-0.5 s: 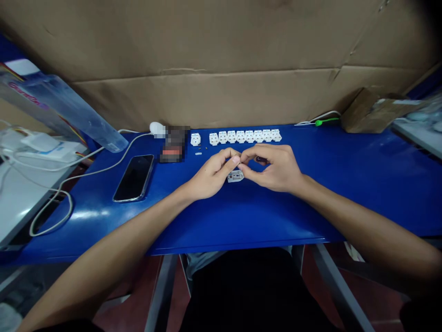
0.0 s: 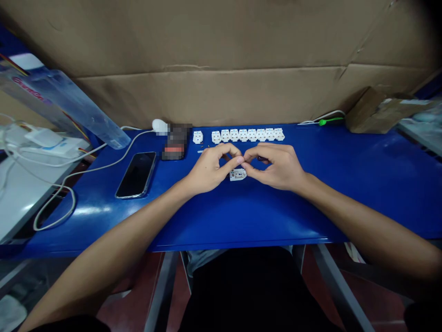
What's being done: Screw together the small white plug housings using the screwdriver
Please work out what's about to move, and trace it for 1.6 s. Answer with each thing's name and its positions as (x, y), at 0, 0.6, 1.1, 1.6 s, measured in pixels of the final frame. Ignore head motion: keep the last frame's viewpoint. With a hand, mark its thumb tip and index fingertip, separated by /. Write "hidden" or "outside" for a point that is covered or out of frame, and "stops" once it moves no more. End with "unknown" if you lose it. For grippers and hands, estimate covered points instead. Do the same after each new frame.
left hand: (247, 158)/(241, 163) (242, 162)/(238, 166) (210, 142)/(205, 146) (201, 136)/(204, 139)

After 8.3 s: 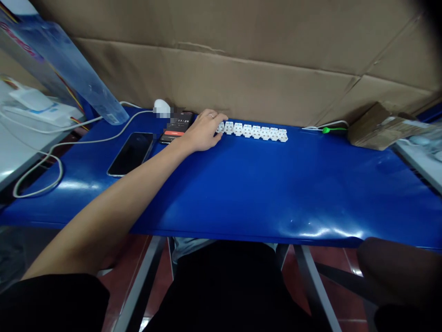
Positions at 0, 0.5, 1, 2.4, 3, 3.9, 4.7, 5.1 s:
small white plug housing: (220, 127) (216, 132) (206, 154) (235, 166) stops
left hand: (221, 134)/(228, 121) (220, 129)/(230, 117) (203, 156)/(217, 149) (231, 169)/(238, 163) (232, 170)/(237, 163) (237, 174)/(240, 166) stops

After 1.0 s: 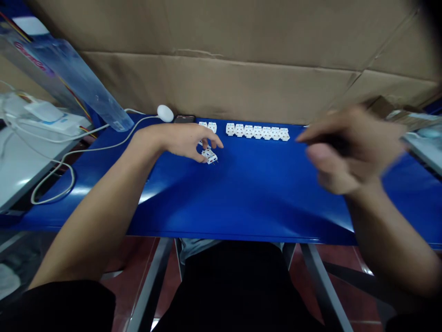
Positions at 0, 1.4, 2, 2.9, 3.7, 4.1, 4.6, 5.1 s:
small white plug housing: (209, 156) (238, 167) (239, 166) stops
left hand: (206, 158)/(220, 150) (234, 170)/(241, 164) (236, 171)/(240, 164) (240, 174)/(243, 167) stops

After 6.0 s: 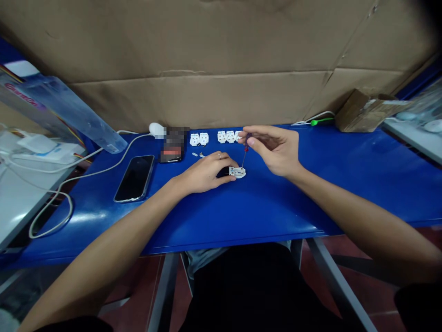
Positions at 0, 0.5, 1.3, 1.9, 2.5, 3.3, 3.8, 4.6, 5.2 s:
left hand: (235, 178)/(239, 171) (236, 179)/(240, 171) (236, 177)/(239, 171) (236, 177)/(239, 170) (237, 178)/(238, 176) (238, 177)/(239, 174) (238, 176)/(240, 170) (235, 163)/(234, 164) (212, 150)/(213, 151)
right hand: (245, 144)/(243, 130) (246, 144)/(244, 128) (243, 147)/(244, 129) (244, 147)/(239, 130) (242, 151)/(240, 134) (242, 152)/(239, 134) (245, 146)/(245, 127) (249, 142)/(252, 123) (246, 143)/(250, 126)

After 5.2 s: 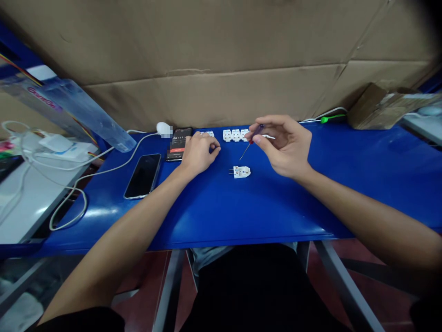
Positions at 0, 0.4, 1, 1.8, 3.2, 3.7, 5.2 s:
small red-handled screwdriver: (251, 142) (252, 142) (253, 149) (250, 152) stops
left hand: (217, 148)/(219, 149) (216, 146)/(218, 147) (244, 176)/(237, 170) (243, 176)/(233, 172) (239, 172)/(235, 167) stops
right hand: (252, 140)/(256, 122) (253, 139)/(257, 123) (251, 149)/(251, 133) (245, 150)/(246, 137) (246, 150)/(249, 134) (251, 148)/(244, 136) (248, 147)/(249, 131)

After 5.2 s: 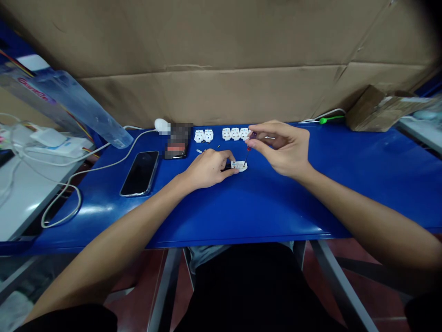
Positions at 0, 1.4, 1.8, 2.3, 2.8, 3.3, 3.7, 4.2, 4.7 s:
left hand: (238, 170)/(234, 165) (238, 170)/(235, 162) (238, 170)/(235, 162) (237, 170)/(235, 162) (241, 166)/(243, 162) (244, 167)/(247, 167) (243, 164)/(242, 166) (242, 163)/(241, 164) (215, 146)/(216, 148)
right hand: (248, 146)/(249, 130) (249, 147)/(248, 125) (250, 147)/(246, 126) (248, 149)/(245, 127) (250, 149)/(244, 127) (252, 148)/(246, 130) (254, 146)/(249, 128) stops

